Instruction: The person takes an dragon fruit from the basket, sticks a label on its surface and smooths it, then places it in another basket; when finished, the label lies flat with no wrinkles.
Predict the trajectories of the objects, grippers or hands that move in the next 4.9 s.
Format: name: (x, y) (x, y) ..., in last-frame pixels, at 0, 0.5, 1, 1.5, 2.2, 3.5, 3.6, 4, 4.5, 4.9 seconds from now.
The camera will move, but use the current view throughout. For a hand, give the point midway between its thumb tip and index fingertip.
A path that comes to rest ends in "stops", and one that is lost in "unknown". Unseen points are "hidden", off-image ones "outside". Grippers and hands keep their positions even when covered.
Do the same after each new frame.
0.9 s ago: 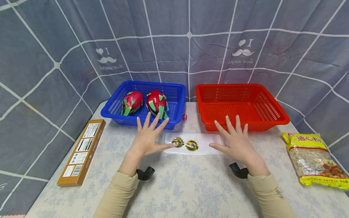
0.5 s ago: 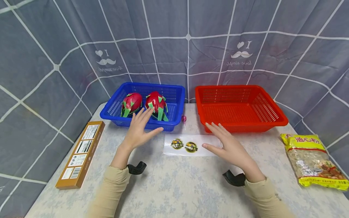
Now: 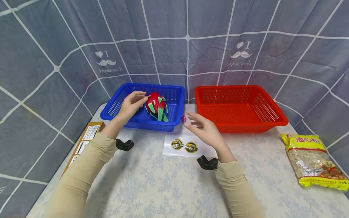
red dragon fruit with green tips: (156, 105) (156, 105) (156, 105) (156, 105) (156, 104) (152, 100) (151, 97) (146, 87) (169, 110) (185, 157)
left hand: (144, 96) (141, 91) (143, 96) (145, 96) (145, 96) (146, 90) (144, 87) (138, 75) (161, 96) (183, 145)
right hand: (184, 119) (179, 117) (177, 118) (175, 118) (175, 119) (175, 119) (175, 119) (180, 114) (193, 111) (197, 150)

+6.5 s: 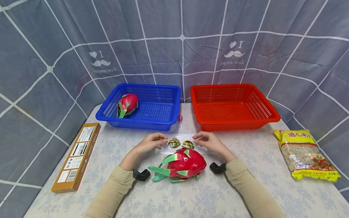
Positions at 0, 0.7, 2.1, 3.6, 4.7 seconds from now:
red dragon fruit with green tips: (183, 164) (183, 164) (183, 160) (180, 158) (181, 158)
round black and gold sticker: (188, 145) (188, 145) (192, 138) (192, 153) (190, 155)
left hand: (164, 141) (165, 144) (181, 155) (180, 159) (183, 156)
right hand: (193, 141) (190, 145) (194, 138) (188, 153) (191, 154)

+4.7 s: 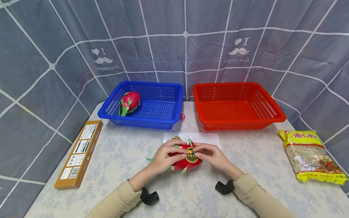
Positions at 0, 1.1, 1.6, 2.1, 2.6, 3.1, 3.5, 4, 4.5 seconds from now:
round black and gold sticker: (191, 155) (190, 156) (189, 157) (189, 156) (188, 160) stops
right hand: (193, 154) (192, 156) (191, 158) (191, 157) (190, 162) (192, 161) (190, 159) (190, 163) (191, 162)

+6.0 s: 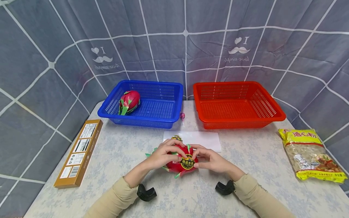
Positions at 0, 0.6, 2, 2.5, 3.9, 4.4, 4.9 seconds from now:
red dragon fruit with green tips: (181, 160) (180, 160) (182, 161) (196, 164) (219, 111) stops
round black and gold sticker: (187, 162) (188, 162) (191, 160) (212, 158) (224, 117) stops
left hand: (181, 158) (180, 159) (185, 159) (184, 143) (173, 100) (139, 78) (128, 89)
right hand: (192, 163) (192, 164) (188, 158) (209, 153) (219, 87) (182, 107) (176, 114)

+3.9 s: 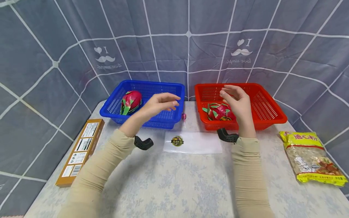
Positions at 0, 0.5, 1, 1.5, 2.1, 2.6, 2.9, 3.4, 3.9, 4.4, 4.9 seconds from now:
pink dragon fruit with green tips: (132, 101) (132, 101) (132, 101) (132, 101) (133, 101) (133, 100) (134, 100) (141, 101) (158, 86) (186, 138) (188, 162)
left hand: (176, 101) (142, 78) (130, 89) (131, 95) (130, 97) (131, 100) (130, 101) (133, 97) (146, 85) (171, 136) (175, 163)
right hand: (221, 89) (184, 108) (177, 114) (174, 116) (174, 116) (174, 116) (174, 116) (174, 116) (182, 106) (198, 136) (198, 161)

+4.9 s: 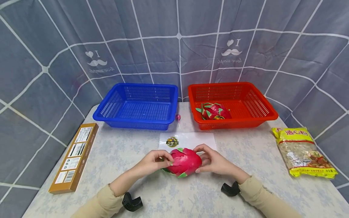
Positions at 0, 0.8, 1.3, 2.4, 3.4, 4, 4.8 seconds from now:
pink dragon fruit with green tips: (183, 162) (182, 164) (182, 164) (182, 164) (183, 164) (181, 155) (180, 154)
round black and gold sticker: (172, 142) (172, 142) (172, 142) (172, 141) (195, 147) (192, 150) (189, 149)
left hand: (170, 164) (157, 132) (159, 138) (160, 140) (184, 170) (180, 153) (179, 152)
right hand: (193, 161) (178, 137) (176, 137) (173, 138) (197, 142) (192, 144) (186, 147)

